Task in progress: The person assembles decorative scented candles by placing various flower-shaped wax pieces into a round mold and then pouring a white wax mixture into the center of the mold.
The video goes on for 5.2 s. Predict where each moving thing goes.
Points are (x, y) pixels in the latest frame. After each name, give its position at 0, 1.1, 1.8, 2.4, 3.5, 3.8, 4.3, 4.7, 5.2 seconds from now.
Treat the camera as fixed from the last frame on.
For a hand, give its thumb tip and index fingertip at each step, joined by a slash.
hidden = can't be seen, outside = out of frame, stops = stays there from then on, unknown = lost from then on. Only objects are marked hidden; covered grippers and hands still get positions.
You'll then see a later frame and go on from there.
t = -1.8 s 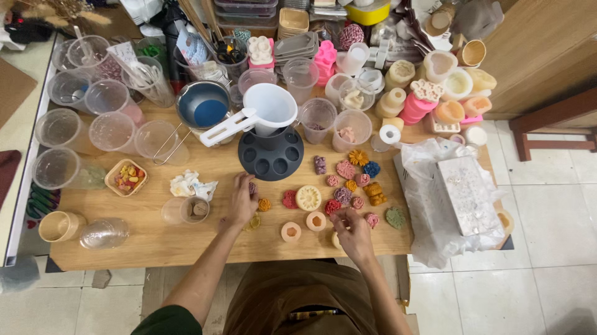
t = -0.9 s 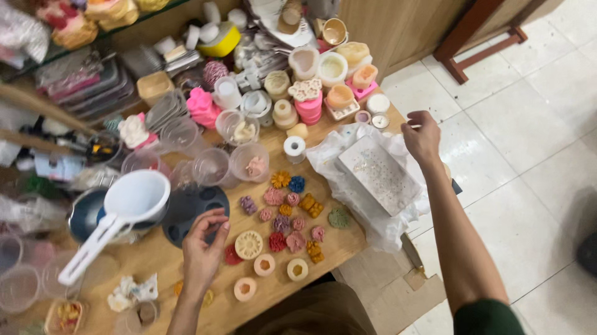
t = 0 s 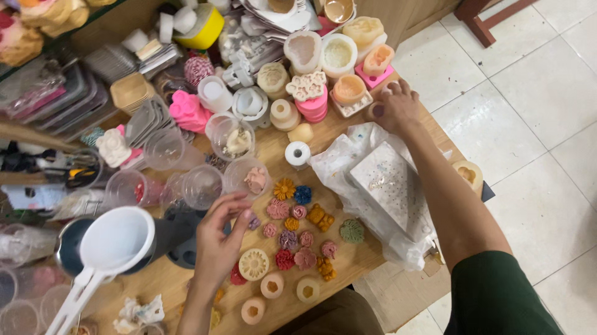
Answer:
small peach silicone mold: (376, 111) outside outside outside outside outside outside outside outside
mauve wax flower: (378, 111) outside outside outside outside outside outside outside outside
left hand: (247, 211)/(249, 205) outside outside outside outside outside outside outside outside
right hand: (376, 114)/(380, 94) outside outside outside outside outside outside outside outside

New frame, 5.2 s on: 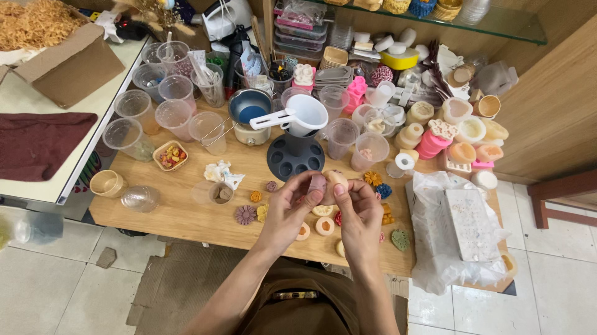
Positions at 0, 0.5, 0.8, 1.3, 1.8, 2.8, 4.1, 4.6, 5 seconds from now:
small peach silicone mold: (333, 186) (332, 187) (331, 190) (334, 193) (320, 201) (332, 199) (291, 214) stops
mauve wax flower: (317, 185) (311, 184) (309, 185) (260, 184) (223, 214) (218, 212) stops
left hand: (321, 193)/(320, 176) (306, 186)/(317, 175) (296, 183)/(314, 177) (244, 184)/(256, 170) (228, 218)/(219, 204) (327, 203)/(326, 200) (314, 197)/(313, 190) (368, 191)/(366, 186) (374, 199)/(374, 195)
right hand: (339, 187)/(337, 186) (346, 184)/(339, 184) (350, 187)/(341, 185) (355, 189)/(345, 187) (341, 193)/(331, 189) (341, 201)/(347, 192) (453, 226)/(448, 226) (523, 238)/(529, 238) (465, 216)/(497, 212)

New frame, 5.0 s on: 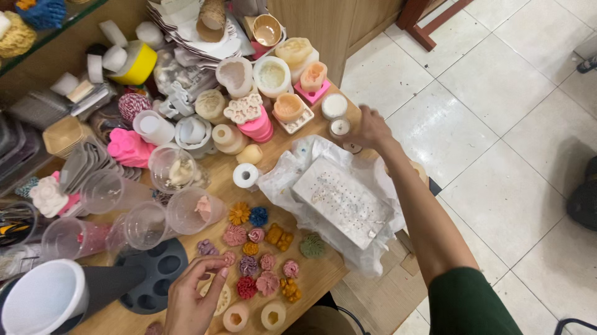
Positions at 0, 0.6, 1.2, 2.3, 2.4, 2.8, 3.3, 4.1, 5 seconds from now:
round translucent mold with white wax: (335, 106) (342, 90) outside outside outside outside outside outside outside
left hand: (224, 271)/(223, 263) (222, 267)/(221, 266) outside outside outside outside outside outside outside
right hand: (341, 143)/(364, 107) (334, 108)/(351, 79) outside outside outside outside outside outside outside

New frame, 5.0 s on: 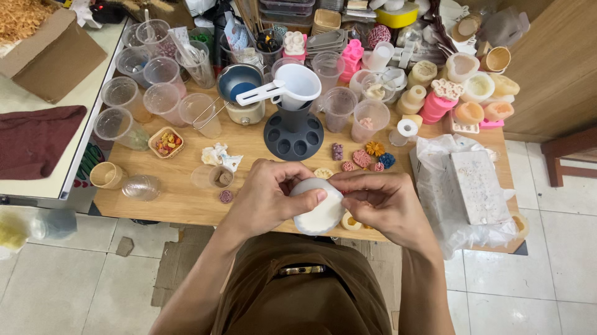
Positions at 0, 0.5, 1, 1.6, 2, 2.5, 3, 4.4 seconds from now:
round translucent mold with white wax: (317, 207) (325, 214) (318, 207) (318, 206) (318, 205) (316, 204) (311, 195) (316, 182)
left hand: (323, 196)/(317, 189) (324, 198)/(326, 194) (320, 187)/(322, 189) (321, 189)/(321, 190) (323, 191)/(320, 190) (322, 192)/(318, 188) (306, 178)/(310, 177) (314, 174)/(310, 163)
right hand: (348, 204)/(336, 183) (365, 201)/(351, 191) (344, 200)/(339, 186) (346, 203)/(341, 191) (344, 201)/(341, 192) (341, 197)/(335, 187) (338, 194)/(331, 179) (344, 182)/(339, 170)

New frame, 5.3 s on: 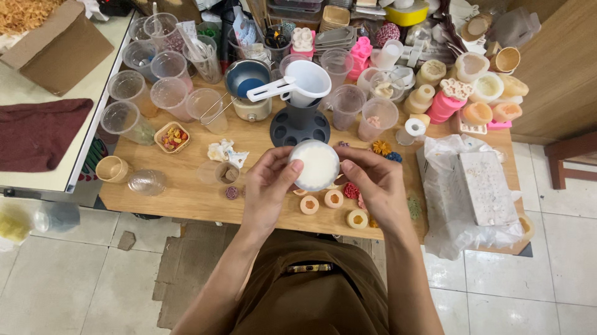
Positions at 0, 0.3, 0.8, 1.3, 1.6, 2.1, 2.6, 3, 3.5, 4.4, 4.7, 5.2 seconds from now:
round translucent mold with white wax: (314, 166) (314, 171) (321, 172) (319, 171) (321, 171) (319, 172) (324, 171) (313, 165) (320, 163) (315, 156) stops
left hand: (298, 163)/(298, 151) (302, 170)/(299, 153) (314, 177)/(308, 154) (310, 172)/(304, 152) (311, 173)/(307, 152) (310, 172)/(304, 151) (315, 174)/(309, 152) (302, 166)/(297, 149) (309, 167)/(302, 147) (304, 164)/(294, 145) stops
right hand: (346, 164)/(338, 150) (344, 173)/(337, 156) (352, 172)/(343, 156) (342, 181)/(338, 152) (346, 179)/(340, 152) (342, 183)/(338, 153) (351, 175)/(341, 150) (336, 184)/(332, 146) (343, 177)/(338, 147) (329, 179)/(332, 140) (336, 175)/(337, 146) (333, 176)/(344, 131)

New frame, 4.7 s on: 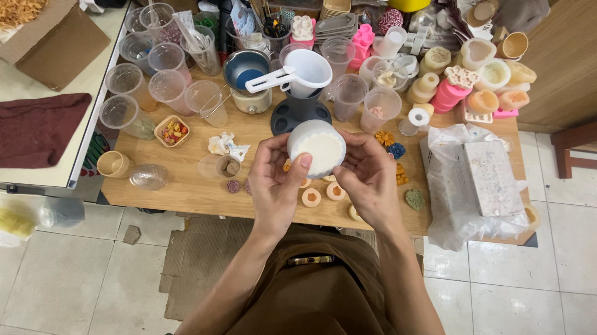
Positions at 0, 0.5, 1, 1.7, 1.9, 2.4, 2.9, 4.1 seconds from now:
round translucent mold with white wax: (316, 149) (315, 145) (320, 153) (312, 148) (314, 154) (322, 160) (318, 153) (317, 150)
left hand: (306, 158)/(294, 137) (306, 155)/(294, 138) (321, 165)/(307, 139) (317, 161)/(299, 142) (317, 161)/(303, 147) (324, 167)/(310, 153) (321, 161)/(306, 148) (320, 159)/(305, 147)
right hand: (336, 169)/(337, 138) (334, 169)/(344, 122) (347, 161)/(340, 139) (337, 164)/(334, 133) (343, 162)/(338, 138) (352, 162)/(346, 144) (340, 171)/(340, 139) (336, 175)/(340, 138)

